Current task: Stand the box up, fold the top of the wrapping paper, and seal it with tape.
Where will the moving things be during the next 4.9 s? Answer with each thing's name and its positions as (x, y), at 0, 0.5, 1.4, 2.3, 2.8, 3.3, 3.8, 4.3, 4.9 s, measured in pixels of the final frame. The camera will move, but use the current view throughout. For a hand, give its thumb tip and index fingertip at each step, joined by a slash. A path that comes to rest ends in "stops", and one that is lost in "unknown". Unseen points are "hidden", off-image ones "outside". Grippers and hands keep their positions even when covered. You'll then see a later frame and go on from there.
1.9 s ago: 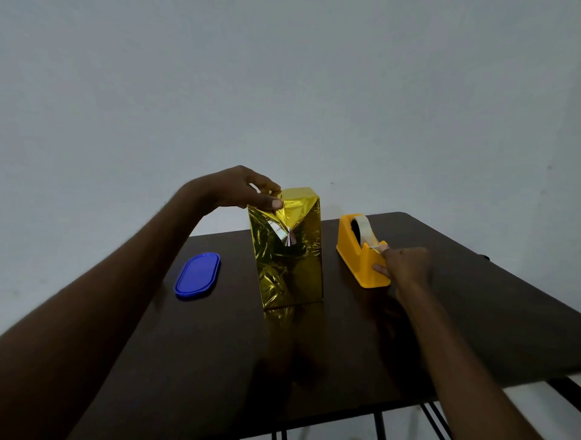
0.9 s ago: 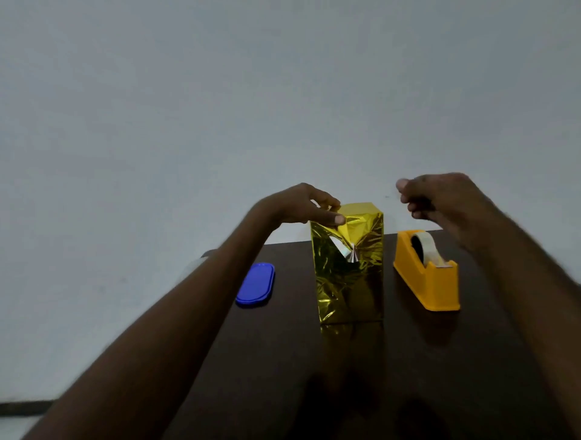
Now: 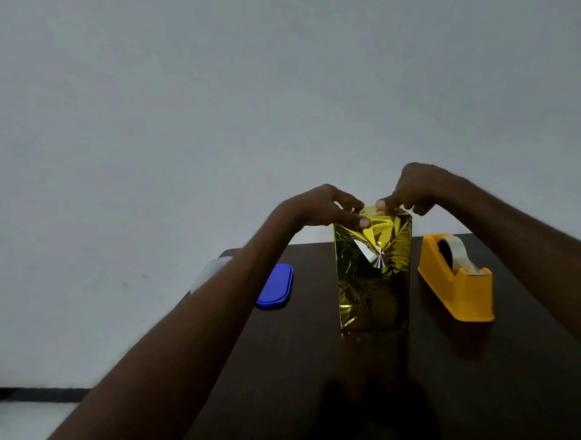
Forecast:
left hand: (365, 218)/(364, 203) (365, 217)/(363, 202) (359, 206)/(358, 206) (373, 183)/(369, 180) (358, 176)/(360, 168) (344, 188)/(344, 187) (355, 194)/(350, 195) (355, 191)/(352, 192) (352, 187)/(350, 192)
right hand: (375, 205)/(401, 203) (371, 202)/(377, 213) (403, 207)/(376, 199) (387, 201)/(386, 211) (370, 186)/(374, 182) (359, 181)/(361, 181) (360, 181)/(361, 182) (385, 197)/(387, 197) (385, 196)/(386, 201)

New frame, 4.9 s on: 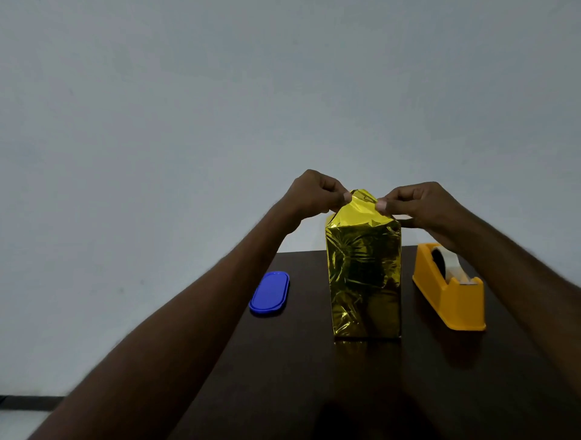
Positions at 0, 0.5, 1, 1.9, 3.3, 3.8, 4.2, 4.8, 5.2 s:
gold foil-wrapped box: (364, 271) (363, 273) (365, 277) (365, 277) (371, 279) stops
piece of clear tape: hidden hidden hidden hidden hidden hidden hidden (471, 294) (464, 304)
left hand: (347, 197)/(345, 202) (346, 203)/(345, 210) (355, 212)/(353, 217) (350, 216)/(354, 215) (380, 239)/(366, 215) stops
right hand: (379, 206)/(379, 211) (376, 211)/(375, 212) (380, 216)/(380, 214) (381, 215)/(372, 215) (465, 279)/(485, 267) unknown

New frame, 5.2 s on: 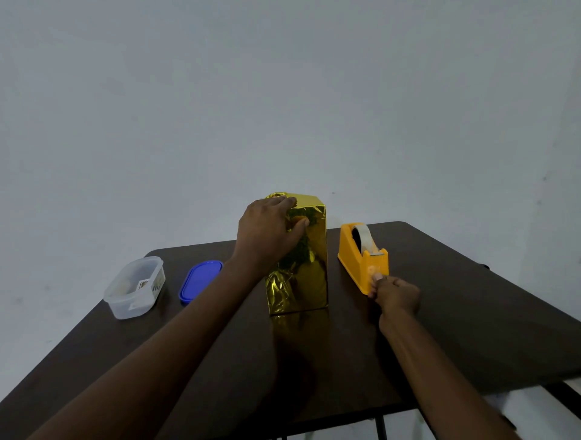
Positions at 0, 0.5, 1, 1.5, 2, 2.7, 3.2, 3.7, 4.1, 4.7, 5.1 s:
gold foil-wrapped box: (298, 255) (298, 255) (298, 255) (298, 255) (297, 255) (297, 255) (304, 253) (311, 253) stops
piece of clear tape: (375, 272) (336, 189) (300, 194) (303, 196) (298, 200) (305, 199) (309, 200) hidden hidden hidden hidden
left hand: (305, 218)/(292, 199) (305, 218)/(292, 200) (304, 219)/(291, 202) (303, 219)/(289, 200) (303, 219)/(290, 200) (303, 218)/(290, 199) (311, 219)/(299, 199) (318, 218)/(304, 197) stops
right hand: (377, 272)/(376, 278) (339, 185)/(340, 192) (302, 188)/(312, 193) (305, 192)/(314, 195) (301, 196)/(323, 190) (306, 194)/(308, 208) (311, 195)/(311, 204) (371, 243)/(379, 237) (374, 247)/(379, 244) (387, 253)/(387, 253) (381, 266)/(379, 271)

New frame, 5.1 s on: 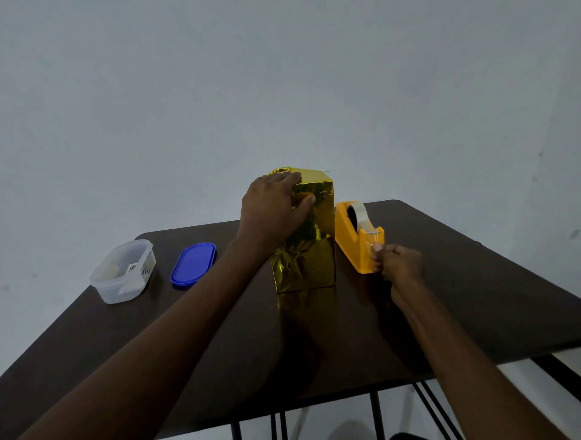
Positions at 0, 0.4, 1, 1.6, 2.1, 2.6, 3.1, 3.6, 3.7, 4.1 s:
piece of clear tape: (375, 242) (373, 249) (285, 135) (280, 167) (278, 177) (280, 178) (277, 178) (288, 175) (288, 176) (289, 156)
left hand: (311, 194)/(296, 174) (311, 195)/(295, 174) (317, 201)/(295, 170) (318, 200)/(297, 170) (317, 201)/(296, 172) (318, 202)/(297, 170) stops
right hand: (376, 244)/(375, 249) (373, 252)/(373, 254) (294, 134)/(295, 139) (279, 170)/(282, 164) (276, 183)/(273, 168) (279, 182)/(278, 175) (273, 182)/(277, 178) (289, 176)/(293, 173) (290, 176)/(292, 173) (289, 150)/(294, 147)

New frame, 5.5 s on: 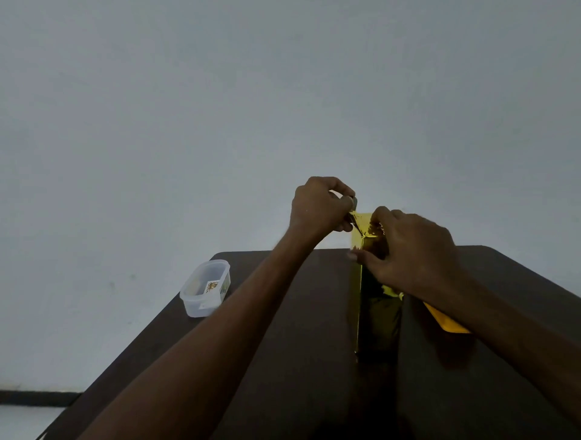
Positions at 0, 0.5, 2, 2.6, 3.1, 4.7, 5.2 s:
left hand: (348, 202)/(353, 201) (369, 205)/(369, 195) (373, 215)/(370, 217) (351, 205)/(365, 202) (383, 232)/(372, 215) stops
right hand: (348, 249)/(375, 224) (394, 249)/(384, 220) (401, 221)/(388, 208) (404, 219)/(385, 218) (406, 217)/(386, 218) (475, 287)/(475, 294) (473, 296)/(472, 300)

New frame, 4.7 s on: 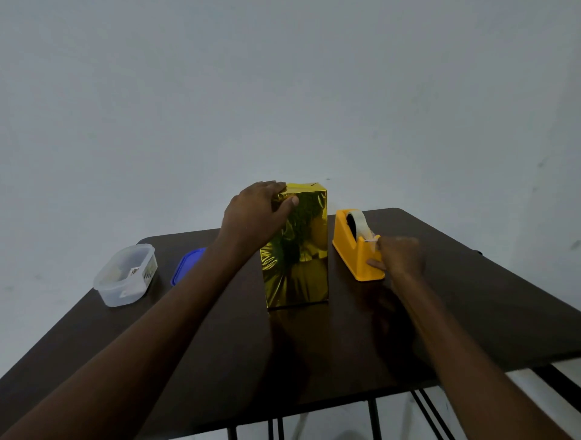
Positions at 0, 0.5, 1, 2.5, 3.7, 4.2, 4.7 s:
piece of clear tape: (375, 241) (374, 248) (370, 258) (285, 187) hidden hidden hidden
left hand: (294, 196)/(284, 180) (294, 196)/(283, 181) (293, 197)/(283, 180) (293, 200)/(282, 186) (270, 170)/(263, 199) (278, 183)/(275, 187) (271, 181)/(278, 184)
right hand: (377, 240)/(377, 245) (377, 248)/(377, 251) (372, 260)/(372, 263) (281, 184)/(288, 182) (288, 184)/(296, 192) (292, 185)/(299, 191) (308, 189)/(304, 190)

